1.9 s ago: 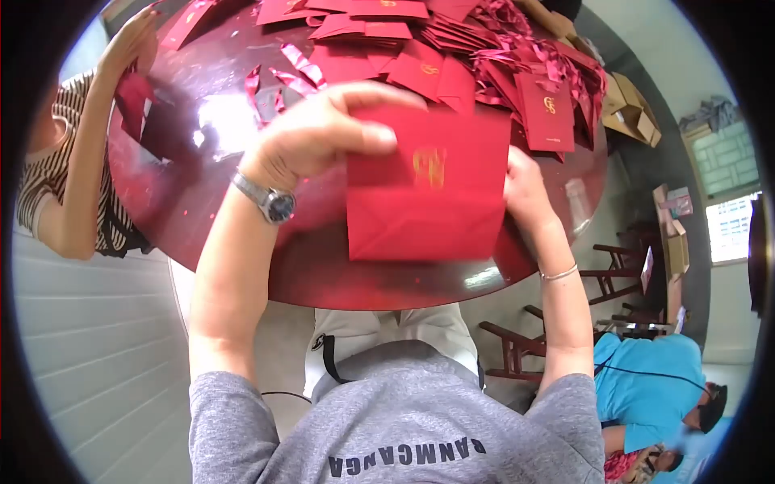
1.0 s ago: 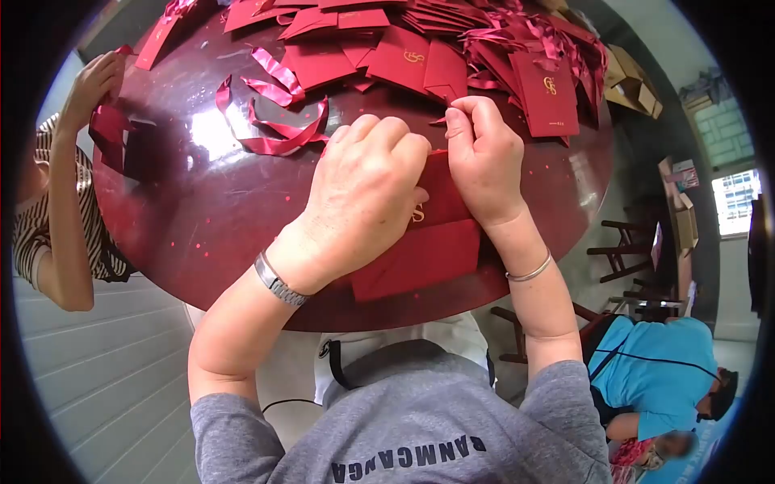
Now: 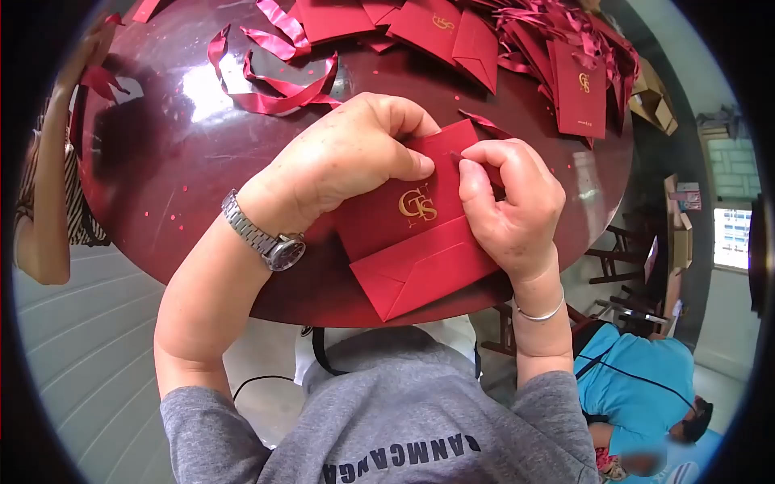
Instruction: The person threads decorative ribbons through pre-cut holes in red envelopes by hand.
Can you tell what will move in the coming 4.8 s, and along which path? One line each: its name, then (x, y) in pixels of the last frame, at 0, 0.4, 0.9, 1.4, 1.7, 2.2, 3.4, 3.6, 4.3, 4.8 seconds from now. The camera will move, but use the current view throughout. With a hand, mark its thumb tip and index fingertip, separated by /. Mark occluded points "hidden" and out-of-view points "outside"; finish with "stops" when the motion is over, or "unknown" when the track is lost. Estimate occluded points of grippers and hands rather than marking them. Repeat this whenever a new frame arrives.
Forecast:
red paper gift bag with gold logo: (424, 221) (424, 222) (419, 244) (422, 249) (413, 268) (415, 240) (434, 200) (429, 194) (435, 212) (423, 209)
pink satin ribbon: (484, 125) (482, 124) (583, 180) (496, 177) (444, 178) (463, 171) (511, 161) (522, 175) (552, 205) (431, 97)
left hand: (429, 167)/(439, 156) (431, 167)/(437, 152) (418, 146)/(431, 129) (410, 151)/(442, 149) (420, 182)/(432, 183) (386, 113)/(391, 113) (381, 130)/(373, 119) (371, 121)/(363, 115) (383, 139)/(377, 130) (410, 126)/(403, 114)
right hand: (472, 162)/(472, 158) (468, 160)/(470, 156) (452, 137)/(455, 128) (463, 165)/(466, 147) (453, 192)/(456, 180) (461, 183)/(470, 145) (523, 193)/(525, 145) (562, 226)/(561, 184) (615, 320)/(619, 272) (437, 123)/(434, 112)

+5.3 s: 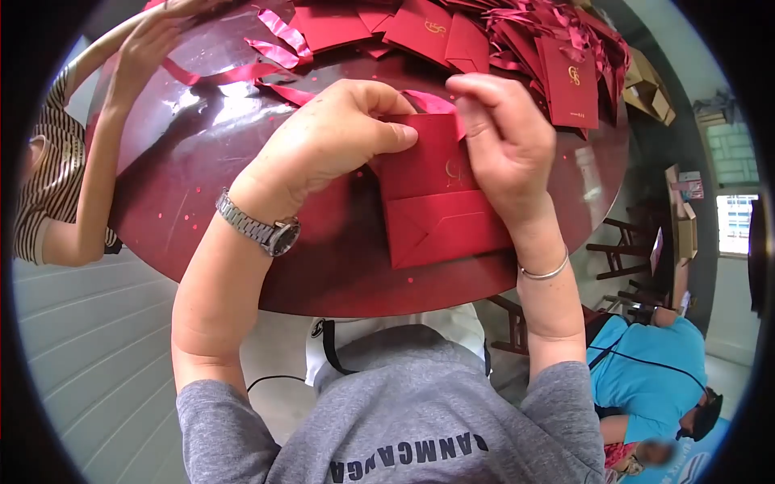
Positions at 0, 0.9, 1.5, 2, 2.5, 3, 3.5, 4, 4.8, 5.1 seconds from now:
red paper gift bag with gold logo: (446, 189) (441, 175) (437, 178) (441, 173) (447, 161) (436, 171) (429, 188) (436, 141) (408, 144) (410, 143)
pink satin ribbon: (442, 106) (479, 145) (468, 121) (460, 105) (466, 100) (461, 121) (435, 94) (423, 122) (399, 104) (384, 107)
left hand: (413, 132)/(411, 126) (415, 123)/(417, 122) (405, 120)/(409, 102) (403, 111)/(404, 102) (411, 105)/(420, 85) (400, 96)/(412, 101) (393, 132)/(401, 122) (329, 103)/(329, 102) (292, 97)/(296, 92) (274, 84)/(273, 82)
right hand: (468, 94)/(459, 81) (452, 132)/(455, 129) (443, 110)/(444, 92) (442, 101)/(434, 67) (440, 95)/(429, 68) (436, 118)/(432, 102) (424, 157)/(423, 127) (428, 212)/(472, 133) (406, 116)/(410, 123) (413, 110)/(405, 109)

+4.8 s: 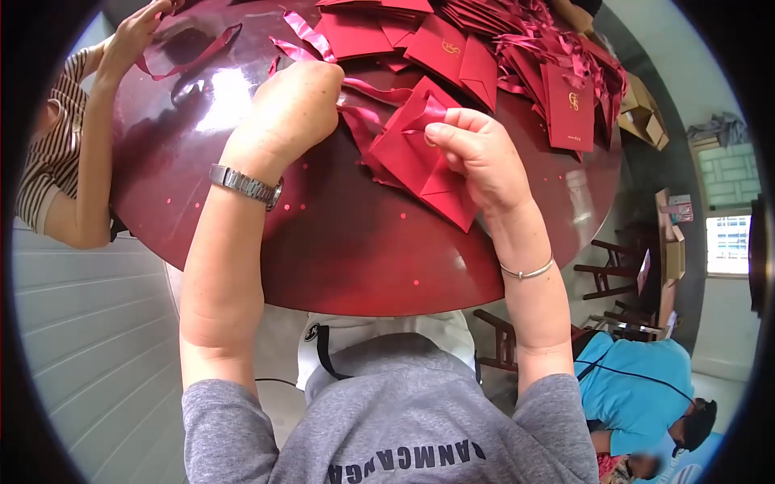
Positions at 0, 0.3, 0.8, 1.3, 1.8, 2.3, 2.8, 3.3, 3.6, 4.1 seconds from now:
red paper gift bag with gold logo: (424, 155) (426, 155) (428, 153) (447, 124) (513, 178) (526, 189) (526, 189) (505, 188) (484, 206) (410, 172)
pink satin ribbon: (420, 117) (407, 119) (409, 115) (397, 88) (510, 93) (453, 109) (453, 109) (492, 102) (478, 102) (405, 81)
pink satin ribbon: (361, 139) (361, 139) (361, 139) (361, 139) (435, 224) (449, 139) (576, 164) (590, 261) (595, 289) (451, 238)
left hand: (317, 100)/(321, 96) (299, 85)/(298, 84) (282, 56)/(287, 45) (324, 47)/(324, 39) (404, 176)/(399, 153) (412, 124)/(418, 119) (483, 205)/(491, 195) (498, 144)/(491, 125) (483, 158)/(480, 143) (403, 119)/(413, 111)
right hand: (425, 129)/(428, 136) (431, 125)/(424, 122) (417, 142)/(416, 135) (459, 153)/(459, 133) (556, 142)/(552, 136) (450, 137)/(429, 136) (525, 121)/(520, 101) (625, 197)/(620, 181) (549, 193)/(548, 172) (436, 108)/(438, 109)

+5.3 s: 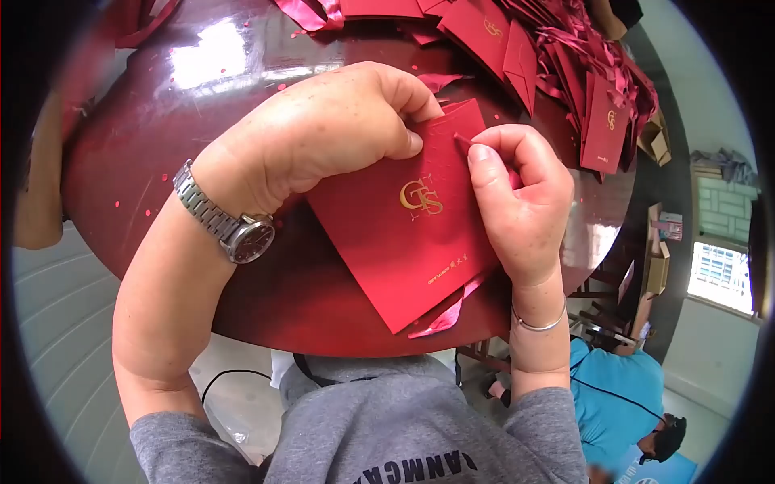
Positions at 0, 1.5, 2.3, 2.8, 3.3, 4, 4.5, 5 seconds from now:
red paper gift bag with gold logo: (412, 218) (416, 257) (423, 237) (423, 226) (416, 224) (437, 226) (460, 232) (456, 233)
pink satin ribbon: (438, 82) hidden hidden (390, 57) (384, 96) (418, 91) (495, 106) (481, 102)
pink satin ribbon: (458, 305) (457, 326) (495, 308) (513, 260) (450, 258) (495, 321) (544, 281) (508, 217)
left hand: (407, 141)/(430, 133) (415, 143)/(413, 139) (430, 143)/(450, 136) (409, 138)/(424, 129) (310, 47)/(327, 33) (368, 217)/(356, 183) (442, 175)/(438, 153) (420, 175)/(417, 161)
right hand: (476, 146)/(478, 144) (469, 152)/(475, 158) (470, 149)/(470, 144) (498, 173)/(490, 162) (501, 185)/(496, 170) (483, 363)/(480, 366) (538, 194)/(511, 190) (473, 203)/(475, 189)

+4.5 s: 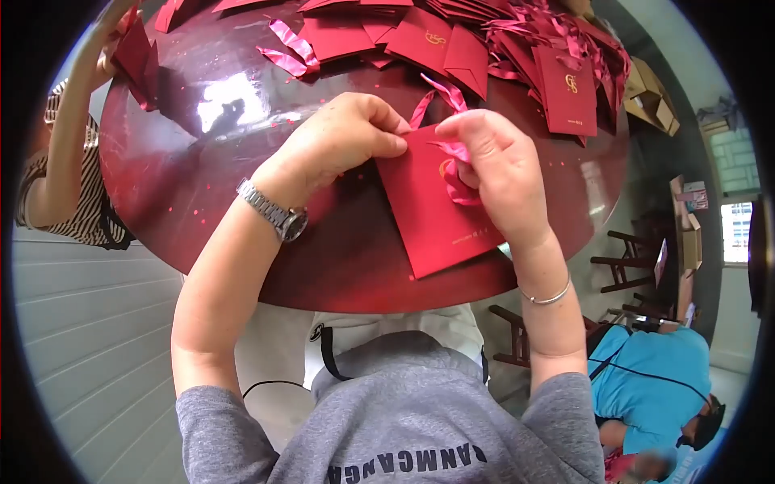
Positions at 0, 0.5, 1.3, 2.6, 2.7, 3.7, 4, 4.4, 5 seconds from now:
red paper gift bag with gold logo: (442, 200) (438, 200) (429, 227) (443, 167) (440, 168) (434, 168) (433, 168) (439, 171) (469, 154)
pink satin ribbon: (442, 94) (431, 95) (432, 95) (414, 86) (414, 86) (414, 86) (414, 86) (402, 91) (534, 66)
pink satin ribbon: (458, 175) (448, 162) (402, 141) (447, 194) (441, 160) (409, 134) (408, 133) (413, 134) (500, 104)
left hand: (402, 148)/(401, 136) (387, 151)/(387, 145) (386, 146)/(387, 142) (373, 141)/(380, 143) (329, 114)/(338, 114) (380, 89)/(383, 84) (377, 73)/(380, 63) (393, 200)/(355, 207) (417, 141)/(407, 114)
right hand: (456, 132)/(441, 138) (429, 163)/(429, 152) (411, 150)/(417, 150) (487, 186)/(491, 160) (486, 190)/(491, 163) (483, 190)/(489, 162) (484, 191)/(487, 163) (484, 192)/(489, 164) (542, 185)/(536, 156)

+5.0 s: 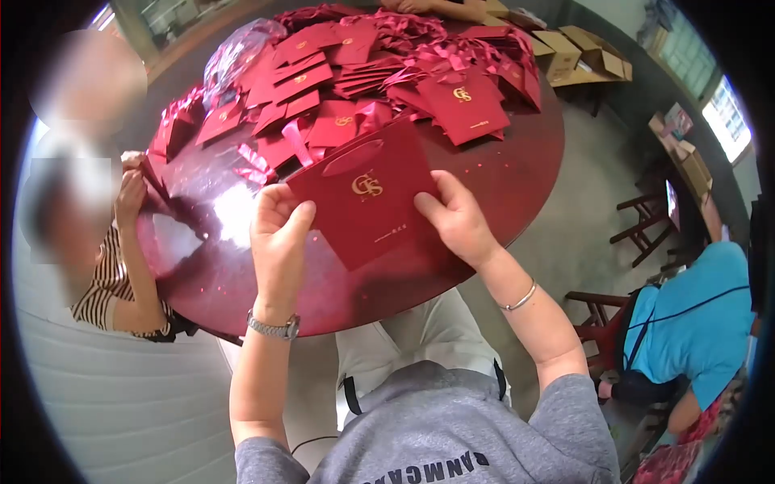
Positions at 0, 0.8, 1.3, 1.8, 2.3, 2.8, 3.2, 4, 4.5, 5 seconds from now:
red paper gift bag with gold logo: (367, 196) (476, 123) stops
red paper gift bag with gold logo: (340, 123) (340, 123) (340, 123) (340, 123) (340, 123) (340, 123) (340, 123) (346, 158) (332, 227) (332, 227)
pink satin ribbon: (254, 165) (254, 165) (254, 165) (254, 165) (254, 165) (254, 165) (254, 165) (246, 163) (285, 234) (382, 259)
left hand: (308, 204)/(300, 191) (324, 228)/(322, 221) (311, 222)/(311, 214) (298, 226)/(295, 215) (306, 230)/(306, 224) (309, 230)/(310, 224) (314, 232)/(314, 227) (261, 178)/(261, 176) (281, 259)/(286, 251) (381, 334)/(392, 328)
right hand: (420, 191)/(414, 173) (522, 122)/(527, 117) (505, 184)/(505, 174) (504, 183)/(502, 174) (507, 185)/(505, 175) (507, 185)/(505, 175) (507, 188)/(505, 179) (351, 192)/(348, 183) (282, 199)/(271, 235) (364, 169)/(353, 173)

